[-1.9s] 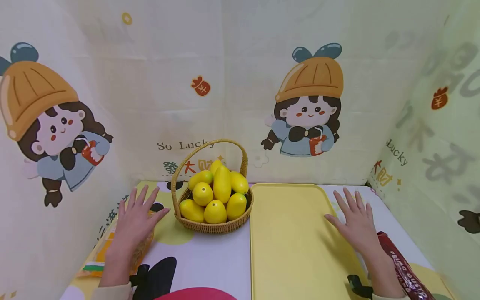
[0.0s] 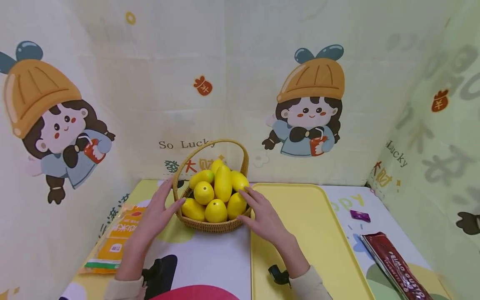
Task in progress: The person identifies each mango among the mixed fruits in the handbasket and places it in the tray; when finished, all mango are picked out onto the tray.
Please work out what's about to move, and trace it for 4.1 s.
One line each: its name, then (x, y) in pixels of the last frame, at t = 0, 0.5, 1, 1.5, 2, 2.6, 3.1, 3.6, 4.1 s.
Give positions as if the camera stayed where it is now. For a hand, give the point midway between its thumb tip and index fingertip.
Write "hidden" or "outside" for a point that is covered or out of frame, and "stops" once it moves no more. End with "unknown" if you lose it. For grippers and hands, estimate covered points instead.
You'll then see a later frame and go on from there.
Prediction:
yellow mango: (236, 205) (235, 205) (236, 205) (245, 194) (274, 191) (265, 195) (260, 193) stops
left hand: (177, 188) (179, 179) stops
right hand: (238, 206) (231, 203) (232, 202) (245, 191) (274, 186) (270, 195) (264, 195) (268, 191) (256, 184)

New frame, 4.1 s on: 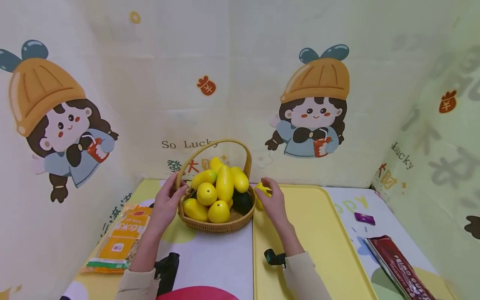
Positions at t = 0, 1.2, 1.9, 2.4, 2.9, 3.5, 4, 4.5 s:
yellow mango: (239, 179) (236, 176) (239, 177) (245, 178) (260, 178) (284, 187) (281, 193) (282, 193)
right hand: (259, 185) (235, 181) (242, 180) (251, 182) (267, 183) (288, 191) (286, 196) (287, 195)

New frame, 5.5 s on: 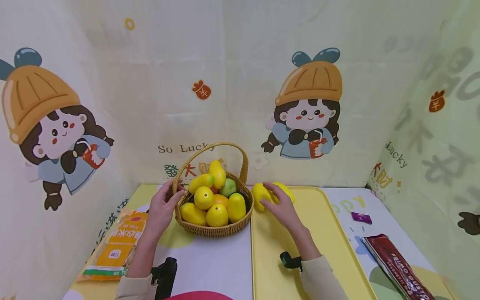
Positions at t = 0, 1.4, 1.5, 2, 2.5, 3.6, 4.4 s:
yellow mango: (236, 208) (239, 200) (242, 196) (259, 188) (282, 183) (299, 195) (294, 194)
right hand: (262, 193) (238, 201) (242, 197) (259, 189) (282, 184) (307, 195) (301, 195)

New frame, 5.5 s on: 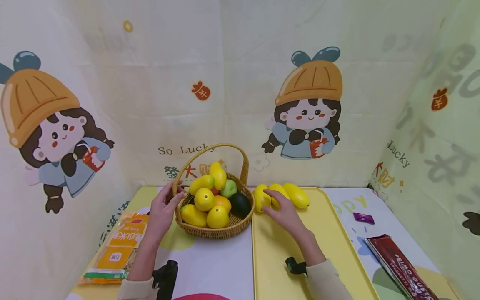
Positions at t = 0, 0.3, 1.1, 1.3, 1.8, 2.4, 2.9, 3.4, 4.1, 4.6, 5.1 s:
yellow mango: (204, 199) (204, 199) (204, 199) (204, 199) (205, 198) (216, 195) (234, 191) (257, 190) (300, 186) (320, 190) (313, 193)
right hand: (263, 201) (250, 202) (215, 204) (206, 202) (202, 198) (220, 192) (241, 193) (262, 191) (307, 189) (326, 194) (321, 201)

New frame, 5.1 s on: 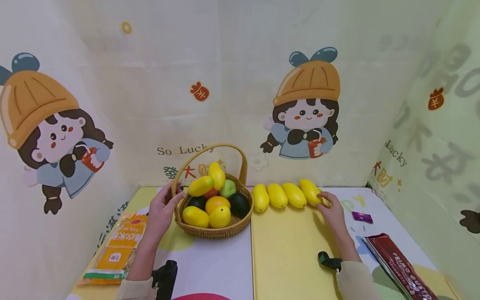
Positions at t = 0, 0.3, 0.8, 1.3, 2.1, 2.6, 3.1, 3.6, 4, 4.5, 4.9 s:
yellow mango: (220, 217) (220, 217) (220, 217) (220, 217) (220, 217) (220, 217) (220, 217) (218, 217) (220, 216) (227, 213) (237, 210)
right hand: (320, 200) (320, 197) (319, 196) (319, 195) (273, 198) (249, 202) (222, 216) (215, 216) (218, 216) (230, 213) (241, 210)

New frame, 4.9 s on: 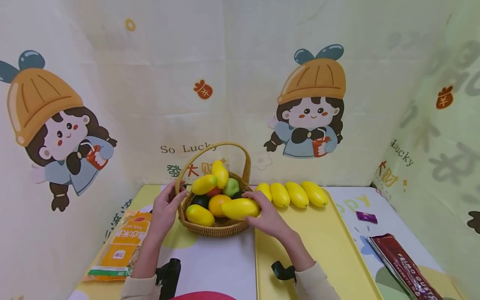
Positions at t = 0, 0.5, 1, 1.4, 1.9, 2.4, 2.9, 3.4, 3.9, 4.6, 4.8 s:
yellow mango: (241, 209) (257, 203) (267, 218) (268, 222) (265, 225) (264, 224) (259, 221) stops
right hand: (244, 209) (264, 207) (270, 219) (271, 219) (269, 223) (269, 219) (260, 207) (238, 198) (220, 188) (204, 184) (205, 185)

